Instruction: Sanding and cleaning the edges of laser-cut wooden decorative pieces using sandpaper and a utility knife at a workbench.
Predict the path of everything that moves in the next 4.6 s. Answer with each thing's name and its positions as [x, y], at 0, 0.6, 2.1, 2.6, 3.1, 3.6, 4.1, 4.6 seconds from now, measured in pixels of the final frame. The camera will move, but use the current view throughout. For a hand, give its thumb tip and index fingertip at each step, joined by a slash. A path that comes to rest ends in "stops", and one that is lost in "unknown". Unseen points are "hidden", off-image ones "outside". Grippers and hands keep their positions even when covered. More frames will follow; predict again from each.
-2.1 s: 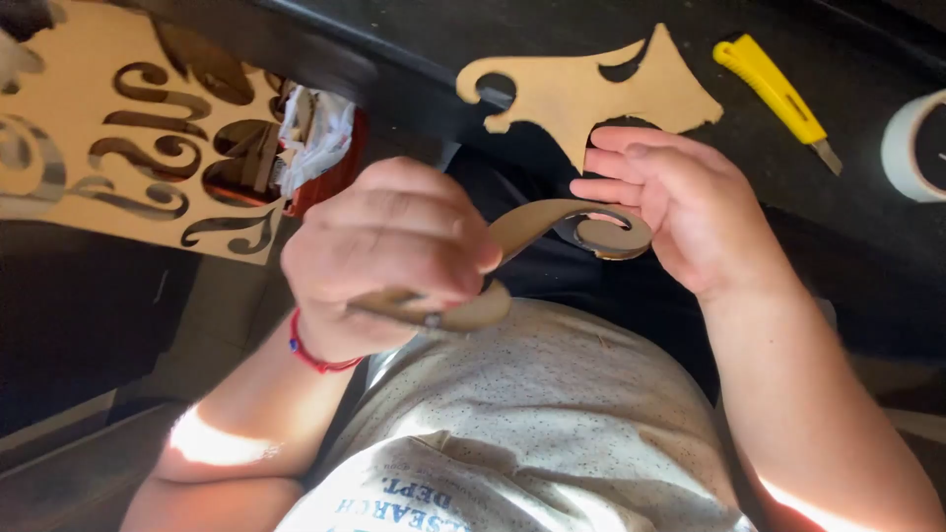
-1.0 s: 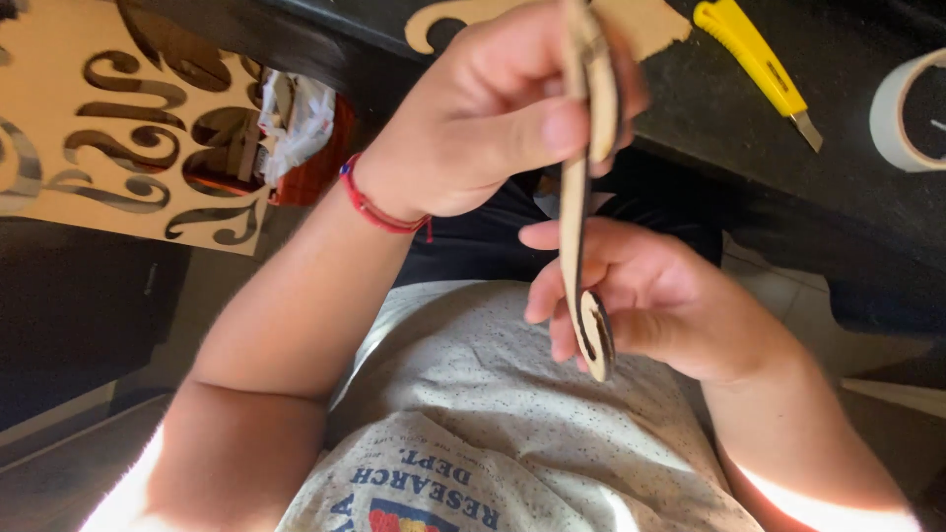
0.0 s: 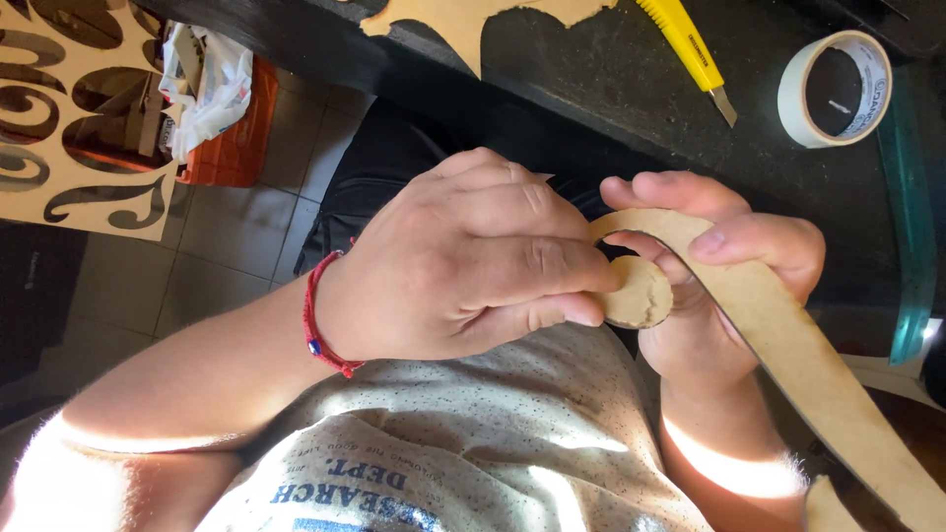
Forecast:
curled wooden scroll piece: [769, 325] [796, 332] [857, 311] [842, 351] [822, 337] [780, 399] [628, 139] [586, 91]
yellow utility knife: [686, 44] [686, 44] [686, 44] [686, 44] [686, 44] [686, 44] [686, 44] [708, 32]
left hand: [590, 313]/[619, 272] [605, 303]/[643, 257] [645, 292]/[664, 218] [676, 336]/[715, 292] [672, 333]/[704, 301] [636, 354]/[668, 322] [483, 140]/[502, 118] [510, 98]/[514, 90]
right hand: [678, 272]/[716, 247] [663, 251]/[740, 268] [681, 260]/[720, 245] [663, 275]/[686, 267] [635, 272]/[674, 265] [668, 351]/[680, 320] [647, 199]/[662, 160] [728, 97]/[725, 74]

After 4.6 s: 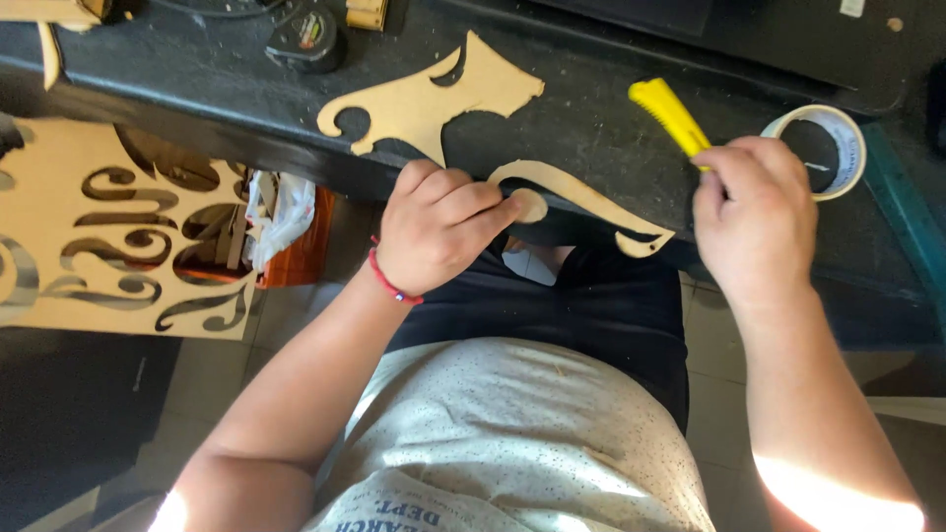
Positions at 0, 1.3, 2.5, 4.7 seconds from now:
curled wooden scroll piece: [576, 192] [618, 232] [592, 346] [575, 137]
yellow utility knife: [680, 127] [714, 135] stops
black laptop: [724, 37] [724, 37] [724, 37] outside
left hand: [517, 204]/[519, 199] [556, 226]/[559, 215] [530, 284]/[534, 276] outside
right hand: [710, 173]/[703, 156] [729, 263]/[737, 210] [635, 363]/[635, 324] [716, 146]/[780, 54]

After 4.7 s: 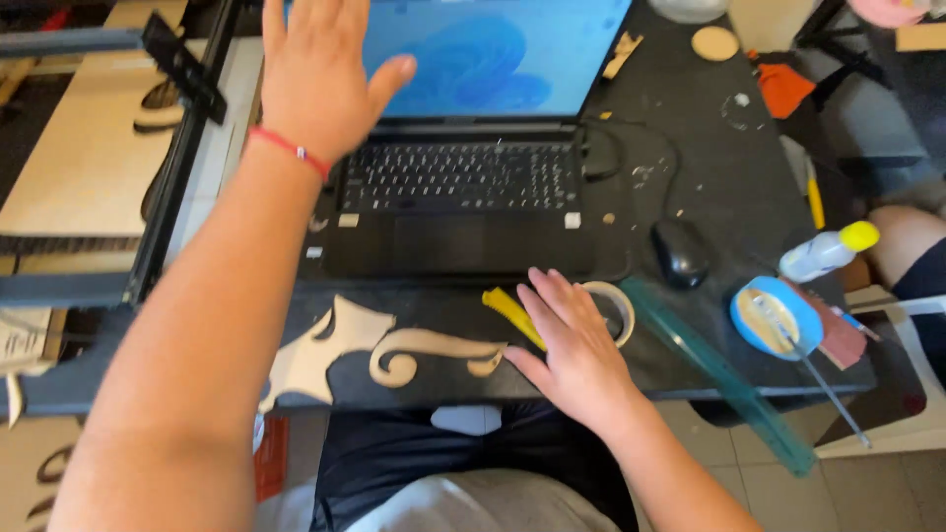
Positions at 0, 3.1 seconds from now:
black laptop: [458, 155] [510, 273]
left hand: [408, 65]/outside [261, 295]/[266, 280]
right hand: [507, 356]/[521, 295] [873, 335]/[931, 278]

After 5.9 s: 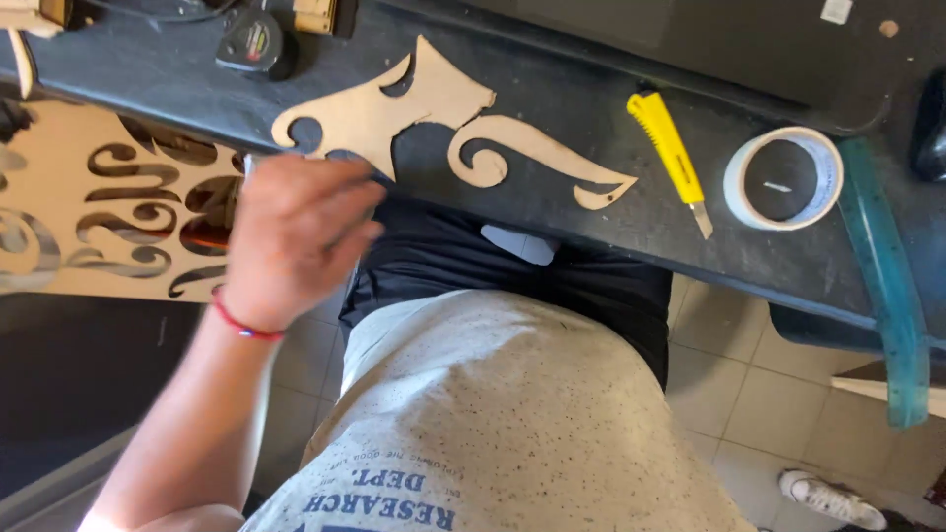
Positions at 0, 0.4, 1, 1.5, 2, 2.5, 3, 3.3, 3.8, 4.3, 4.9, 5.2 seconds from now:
curled wooden scroll piece: [538, 148] [544, 149] [530, 216] [420, 354] [423, 391] [403, 401] [306, 342] [301, 342] [261, 373] [245, 390] [258, 433] [249, 471]
folded reddish sandpaper: hidden [788, 329] [669, 267] [547, 313] [525, 334] [483, 376] [455, 353] [450, 335] [426, 355] [435, 376] [427, 397] [439, 387]
left hand: [379, 216]/[379, 192] [538, 157]/[549, 120] [545, 213]/[590, 154] [462, 277]/[471, 315] [472, 339]/[500, 282] [451, 385]/[485, 383] [409, 329]/[414, 336] [407, 316]/[413, 286] [386, 331]/[381, 308] [365, 366]/[359, 341] [387, 386]/[376, 369] [388, 404]/[389, 389]

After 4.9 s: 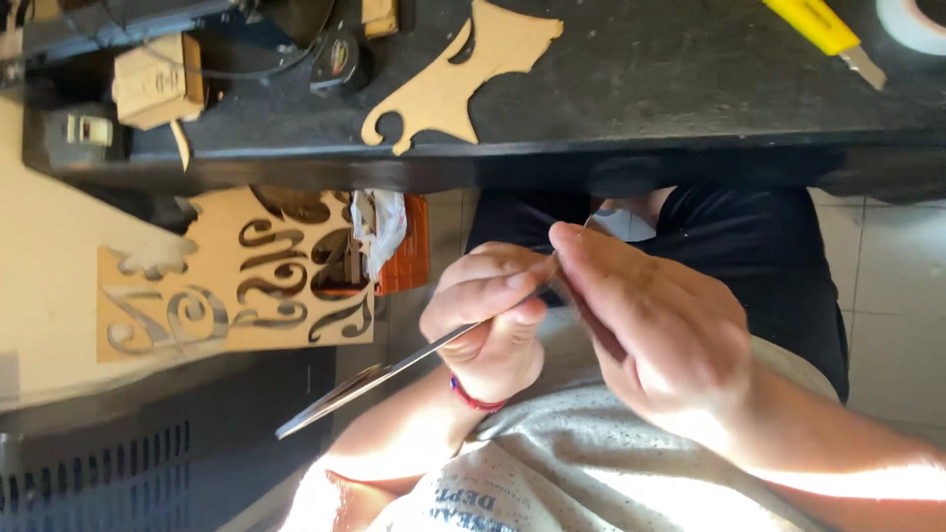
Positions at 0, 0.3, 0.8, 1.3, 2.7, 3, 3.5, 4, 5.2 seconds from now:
curled wooden scroll piece: [414, 359] [411, 397] [389, 419] [436, 446] [449, 449] [450, 454] [450, 442] [453, 280] [451, 271]
folded reddish sandpaper: [588, 307] [600, 304] [620, 254] [574, 272] [609, 284] [610, 275] [613, 290] [704, 273] [669, 274]
left hand: [538, 310]/[525, 286] [543, 329]/[542, 307] [508, 375]/[492, 364] [561, 391]/[552, 399] [580, 394]/[585, 401] [573, 394]/[589, 407] [575, 392]/[586, 399] [560, 275]/[563, 242] [573, 263]/[576, 230]
right hand: [566, 284]/[572, 253] [590, 288]/[580, 247] [586, 275]/[594, 248] [629, 365]/[597, 346] [632, 390]/[606, 355] [625, 370]/[612, 342] [640, 378]/[628, 355] [701, 248]/[687, 260] [672, 270]/[676, 243]

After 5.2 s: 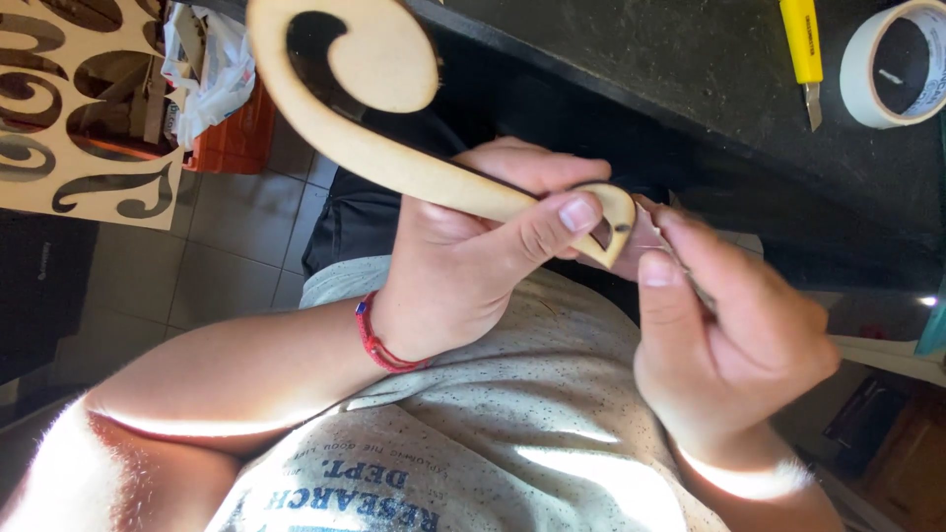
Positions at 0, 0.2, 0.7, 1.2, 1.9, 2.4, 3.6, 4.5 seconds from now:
curled wooden scroll piece: [406, 170] [388, 195] [399, 202] [387, 221] [491, 168] [482, 89] [661, 100] [684, 105]
folded reddish sandpaper: [650, 248] [618, 256] [650, 211] [595, 244] [624, 220] [650, 234] [629, 252] [631, 264]
left hand: [587, 210]/[596, 169] [590, 209]/[591, 163] [594, 205]/[596, 160] [582, 204]/[582, 155] [609, 191]/[579, 206] [559, 230]/[561, 216] [591, 260]/[576, 265] [591, 267]/[574, 268]
right hand: [656, 245]/[671, 217] [638, 260]/[650, 217] [633, 229]/[657, 183] [603, 249]/[614, 203] [623, 214]/[651, 198] [677, 207]/[702, 173] [620, 247]/[611, 224] [640, 257]/[623, 235]

